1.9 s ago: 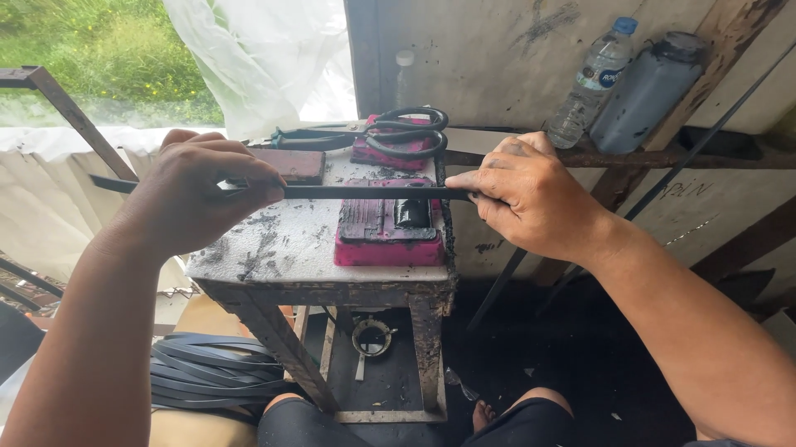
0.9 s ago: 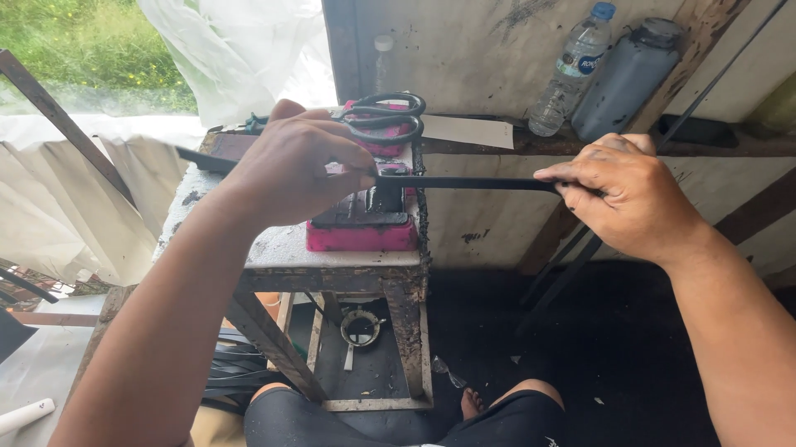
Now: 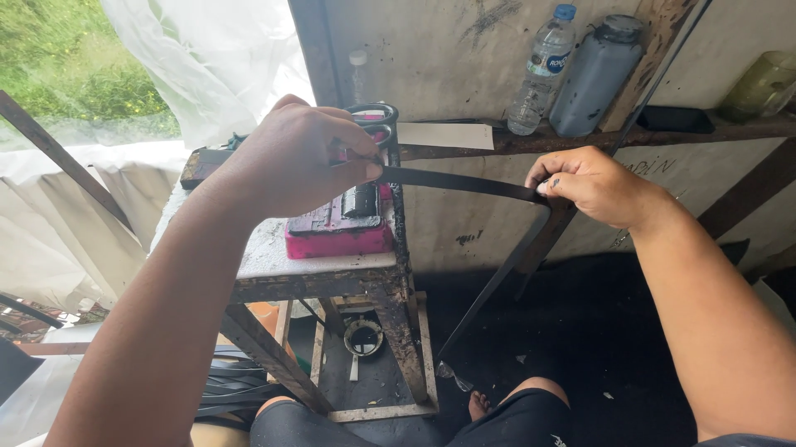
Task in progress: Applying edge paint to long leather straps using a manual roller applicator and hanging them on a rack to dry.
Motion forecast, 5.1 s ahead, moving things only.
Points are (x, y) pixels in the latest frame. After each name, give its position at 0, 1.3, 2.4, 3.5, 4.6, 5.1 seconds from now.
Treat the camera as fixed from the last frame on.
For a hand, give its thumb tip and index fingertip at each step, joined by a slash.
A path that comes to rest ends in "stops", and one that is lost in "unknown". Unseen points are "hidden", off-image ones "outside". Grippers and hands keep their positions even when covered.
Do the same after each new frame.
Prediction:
long black leather strap: (498, 189) (395, 183) (504, 183) (508, 175) (434, 179) (450, 181)
left hand: (377, 166)/(376, 171) (228, 187)/(233, 187) (360, 191)/(358, 192) (347, 154)/(349, 166) (304, 188)/(304, 197) (322, 190)/(321, 199)
right hand: (544, 186)/(527, 195) (457, 185)/(435, 179) (569, 182)/(550, 176) (552, 168)/(529, 185) (476, 177)/(457, 173) (490, 178)/(474, 175)

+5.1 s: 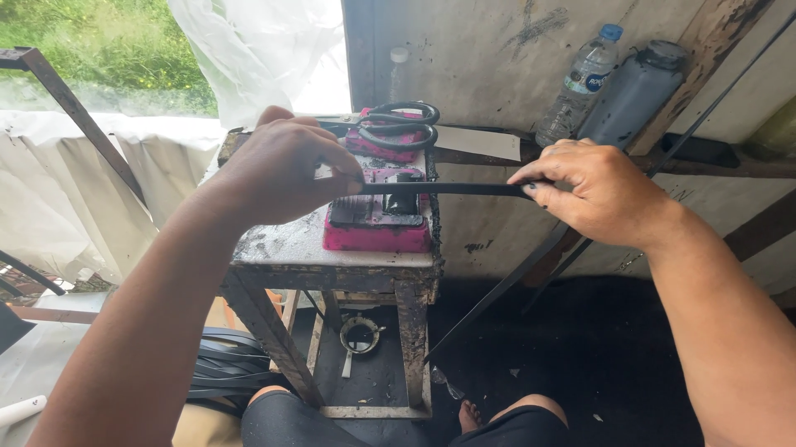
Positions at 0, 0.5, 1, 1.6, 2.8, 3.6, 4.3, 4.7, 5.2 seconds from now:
long black leather strap: (491, 189) (553, 194) (574, 190) (615, 152) (659, 229) outside outside outside hidden
left hand: (363, 184)/(359, 193) (418, 187)/(414, 192) (440, 189)/(437, 190) (467, 175)/(471, 173) (539, 171)/(515, 187) outside outside unknown
right hand: (530, 190)/(513, 185) (594, 195)/(573, 189) (616, 187)/(595, 183) (643, 152)/(627, 147) (660, 257)/(653, 235) outside outside outside unknown

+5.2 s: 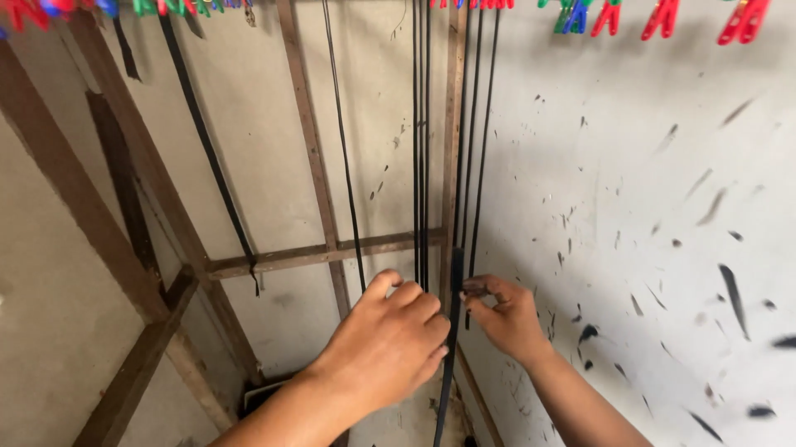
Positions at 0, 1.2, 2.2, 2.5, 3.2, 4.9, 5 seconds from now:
long black leather strap: (449, 354) (394, 184) (315, 162) (274, 158) (213, 115) (198, 106) (199, 106)
left hand: (445, 350)/(432, 334) (323, 133)/(322, 121) (199, 120)/(190, 114) (159, 83)/(146, 73) outside unknown
right hand: (466, 298)/(460, 289) (402, 124)/(400, 116) (306, 103)/(304, 98) (265, 91)/(259, 86) (219, 42)/(209, 32) (190, 23)/(179, 14) (189, 23)/(180, 16)

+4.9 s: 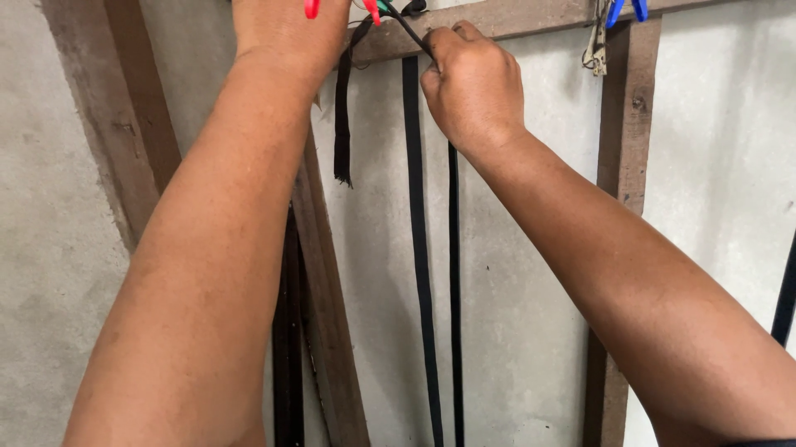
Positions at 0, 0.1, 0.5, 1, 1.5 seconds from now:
long black leather strap: (454, 248) (457, 249) (457, 258) (405, 267) (379, 351)
red clothespin: hidden hidden (395, 4) outside outside
right hand: (452, 77)/(436, 62) (451, 78)/(437, 65) (434, 89)/(414, 43) (400, 102)/(400, 94) (369, 129)/(365, 81)

